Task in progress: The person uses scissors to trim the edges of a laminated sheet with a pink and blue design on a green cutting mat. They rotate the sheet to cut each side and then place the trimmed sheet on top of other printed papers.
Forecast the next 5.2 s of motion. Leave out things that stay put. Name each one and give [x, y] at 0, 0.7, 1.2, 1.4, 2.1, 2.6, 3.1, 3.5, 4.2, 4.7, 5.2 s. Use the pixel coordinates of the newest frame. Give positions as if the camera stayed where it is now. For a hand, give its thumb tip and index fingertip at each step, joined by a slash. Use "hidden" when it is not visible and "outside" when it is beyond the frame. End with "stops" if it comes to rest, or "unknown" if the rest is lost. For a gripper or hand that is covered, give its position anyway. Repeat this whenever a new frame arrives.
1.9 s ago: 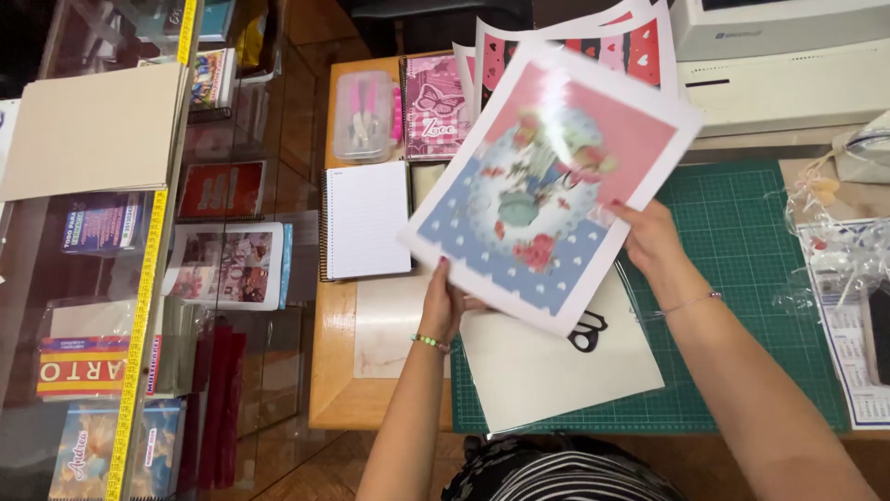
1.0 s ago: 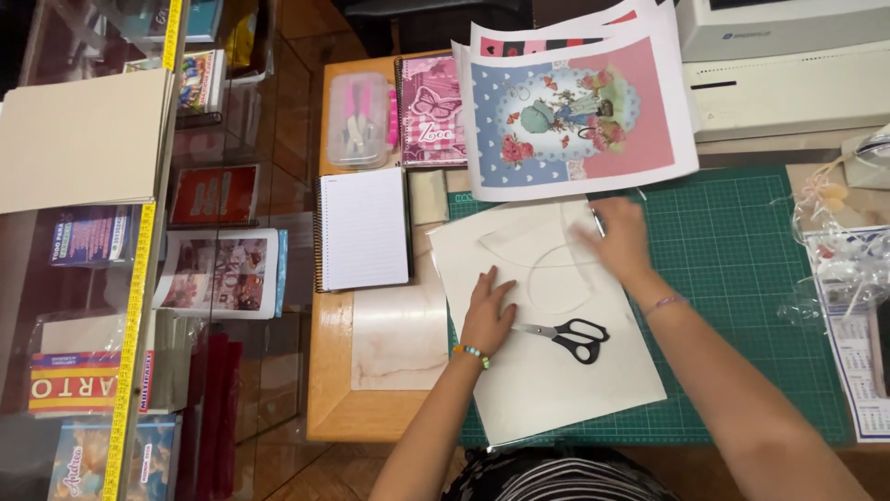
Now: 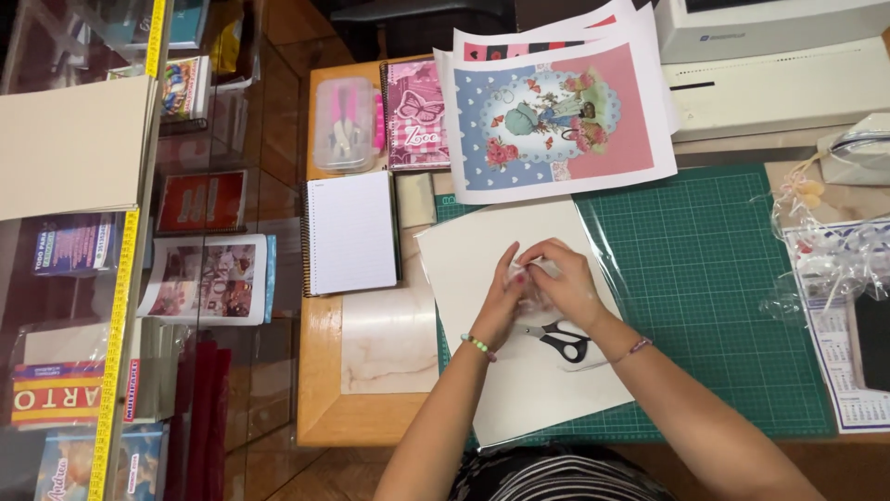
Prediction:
bunch of clear laminate trimmings: [534, 285] [473, 292] [499, 314] [499, 328] [509, 259] [499, 266] [557, 237] hidden hidden hidden hidden
left hand: [534, 274]/[522, 242] [430, 258]/[448, 275] [499, 270]/[508, 265] [506, 280]/[519, 258] [512, 254]/[516, 264] [464, 236]/[480, 216] [498, 247]/[518, 236] [506, 228]/[550, 227] [519, 259]/[553, 256] [593, 265]/[604, 262] [587, 266]/[590, 258]
right hand: [527, 268]/[520, 262] [504, 340]/[502, 309] [484, 309]/[487, 301] [500, 289]/[489, 280] [519, 248]/[519, 249] [497, 296]/[498, 247] [548, 209]/[553, 243] [528, 255]/[506, 236] [773, 188]/[765, 217] [800, 209]/[818, 201] [688, 194]/[721, 146]

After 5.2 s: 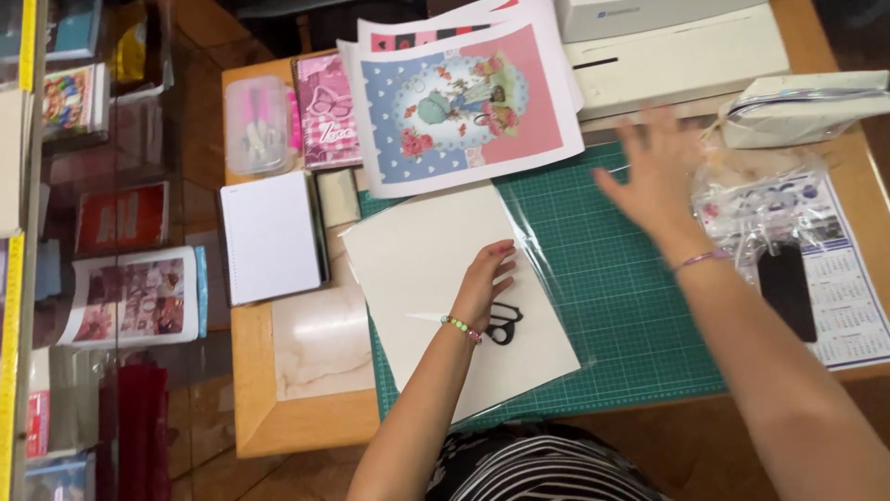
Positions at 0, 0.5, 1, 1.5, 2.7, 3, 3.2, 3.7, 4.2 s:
pink and blue laminated sheet with white back: [460, 298] [460, 298] [460, 298] [456, 303] [467, 301] [461, 302] [441, 324] [343, 249] [397, 241]
black-handled scissors: [498, 321] [498, 321] [498, 321] [476, 318] [479, 326] [481, 327] [493, 335] [497, 209] [549, 183]
left hand: [504, 251]/[510, 242] [413, 317]/[392, 293] [420, 313]/[394, 289] [389, 301]/[371, 281] [397, 261]/[391, 259] [395, 269]/[392, 269] [376, 286]/[367, 276] [360, 309]/[349, 248] [519, 274]/[498, 190]
right hand: [595, 173]/[622, 123] [444, 310]/[439, 268] [485, 280]/[503, 238] [506, 320]/[497, 300] [517, 325]/[505, 314] [517, 332]/[513, 319] [527, 340]/[519, 330] [528, 275]/[493, 231] [511, 186]/[533, 155]

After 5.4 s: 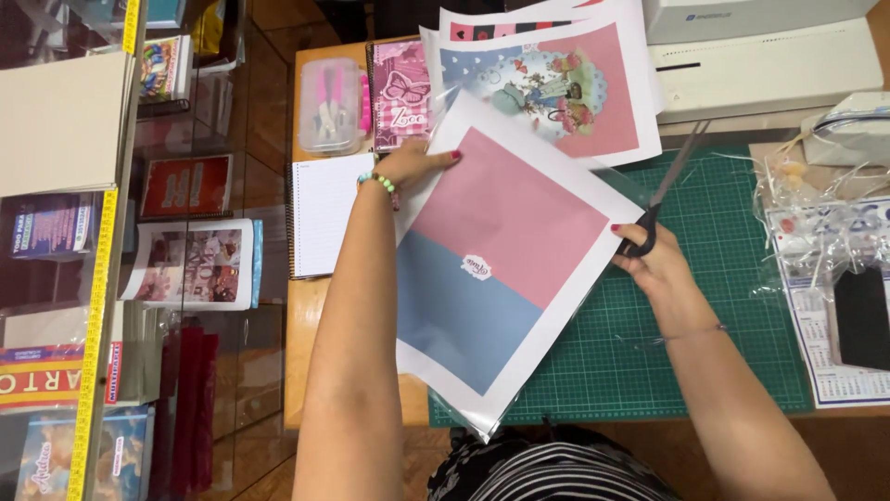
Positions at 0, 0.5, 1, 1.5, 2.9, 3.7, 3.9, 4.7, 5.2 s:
pink and blue laminated sheet with white back: [480, 264] [478, 278] [482, 279] [501, 306] [457, 265] [458, 273] [458, 275] [461, 282] [465, 287]
black-handled scissors: [654, 209] [687, 198] [687, 194] [703, 186] [686, 230] [648, 228] [652, 228] [660, 233] [648, 233]
left hand: [461, 158]/[441, 157] [446, 185]/[435, 192] [464, 181]/[457, 191] [455, 207]/[454, 206] [415, 156]/[413, 172] [414, 160]/[418, 175] [415, 164]/[418, 178] [417, 170]/[414, 186] [426, 175]/[420, 191]
right hand: [606, 223]/[622, 217] [639, 202]/[652, 204] [631, 225]/[652, 214] [641, 221]/[660, 209] [673, 267]/[671, 239] [645, 266]/[647, 246] [647, 261]/[653, 245] [661, 268]/[682, 257] [651, 272]/[674, 254]

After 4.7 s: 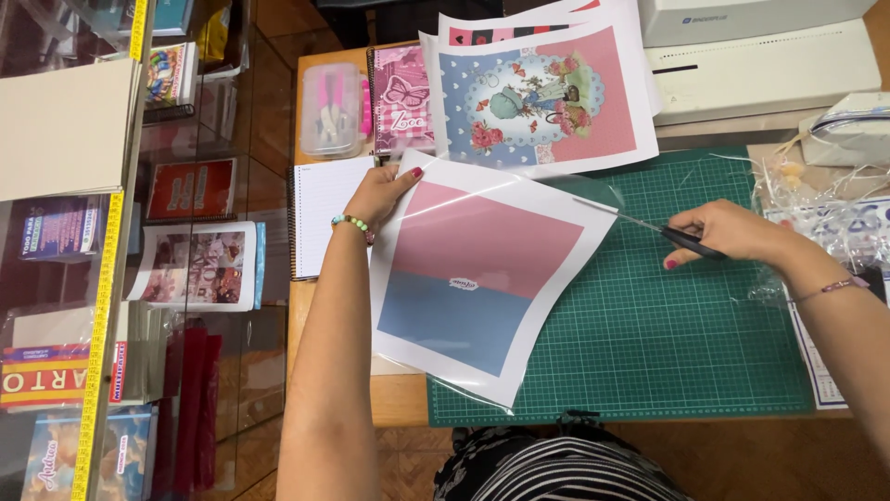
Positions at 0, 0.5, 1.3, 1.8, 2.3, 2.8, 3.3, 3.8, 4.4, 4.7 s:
pink and blue laminated sheet with white back: [464, 283] [468, 287] [470, 287] [478, 287] [486, 284] [497, 283] [466, 298] [462, 310] stops
black-handled scissors: [663, 232] [651, 233] [630, 222] [623, 219] [623, 218] [625, 228] [627, 225] [599, 233] [595, 229] [580, 225]
left hand: [420, 171]/[417, 187] [430, 175]/[424, 191] [430, 176]/[407, 196] [436, 183]/[412, 201] [432, 180]/[425, 199] [441, 204]/[443, 202] [448, 177]/[451, 179] [462, 191]/[456, 184] [457, 192]/[454, 186] [466, 195]/[464, 188]
right hand: [664, 268]/[685, 257] [654, 271]/[677, 254] [633, 262]/[667, 240] [627, 251]/[644, 242] [629, 247]/[659, 239] [631, 257]/[657, 245] [653, 248]/[630, 248] [599, 264]/[596, 246] [601, 260]/[603, 251] [583, 250]/[583, 242]

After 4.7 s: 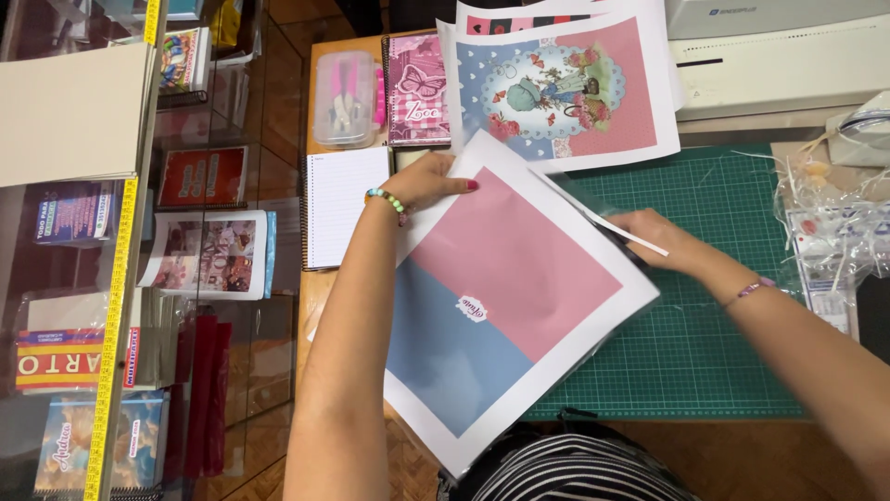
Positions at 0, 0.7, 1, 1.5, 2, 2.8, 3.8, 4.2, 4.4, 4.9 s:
pink and blue laminated sheet with white back: [471, 308] [472, 318] [474, 320] [479, 323] [468, 326] [443, 311] [567, 194] [617, 215] [613, 218] [595, 209]
black-handled scissors: [595, 223] [581, 214] [587, 224] [575, 214] [571, 215] [570, 197] [829, 97] [793, 159] [807, 182] [810, 195]
left hand: [482, 190]/[479, 184] [482, 198]/[480, 191] [485, 201]/[481, 194] [488, 206]/[482, 200] [496, 214]/[492, 208] [523, 240]/[504, 217] [362, 124]/[401, 95] [469, 243]/[499, 234] [496, 308]/[517, 314] [556, 293]/[549, 278]
right hand: [597, 248]/[598, 240] [587, 243]/[590, 240] [582, 246]/[589, 242] [579, 235]/[581, 235] [568, 237]/[584, 238] [552, 229]/[548, 196] [754, 122]/[769, 120] [729, 170]/[730, 147] [742, 183]/[744, 163] [723, 234]/[741, 206]

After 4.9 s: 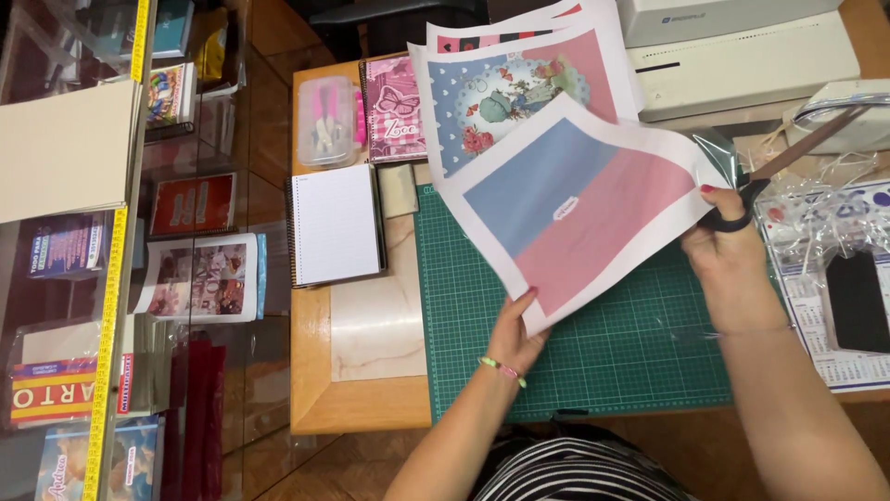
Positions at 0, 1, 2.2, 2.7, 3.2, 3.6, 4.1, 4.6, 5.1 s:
pink and blue laminated sheet with white back: [566, 209] [473, 159] [439, 138] [437, 140] [429, 147] [447, 161] [445, 158] [461, 171] [468, 180]
black-handled scissors: [758, 181] [644, 265] [623, 252] [625, 253] [621, 256] [624, 262] [622, 263] [634, 280] [635, 292]
left hand: [537, 292]/[530, 279] [441, 249]/[397, 208] [406, 249]/[362, 214] [405, 253]/[360, 218] [401, 259]/[357, 224] [412, 272]/[370, 234] [408, 273]/[357, 232] [419, 282]/[369, 236] [421, 287]/[376, 238]
right hand: [685, 224]/[698, 196] [616, 283]/[626, 274] [615, 284]/[618, 297] [615, 287]/[626, 300] [608, 294]/[638, 299] [599, 285]/[615, 295] [602, 284]/[620, 297] [604, 280]/[616, 286] [609, 284]/[613, 288]

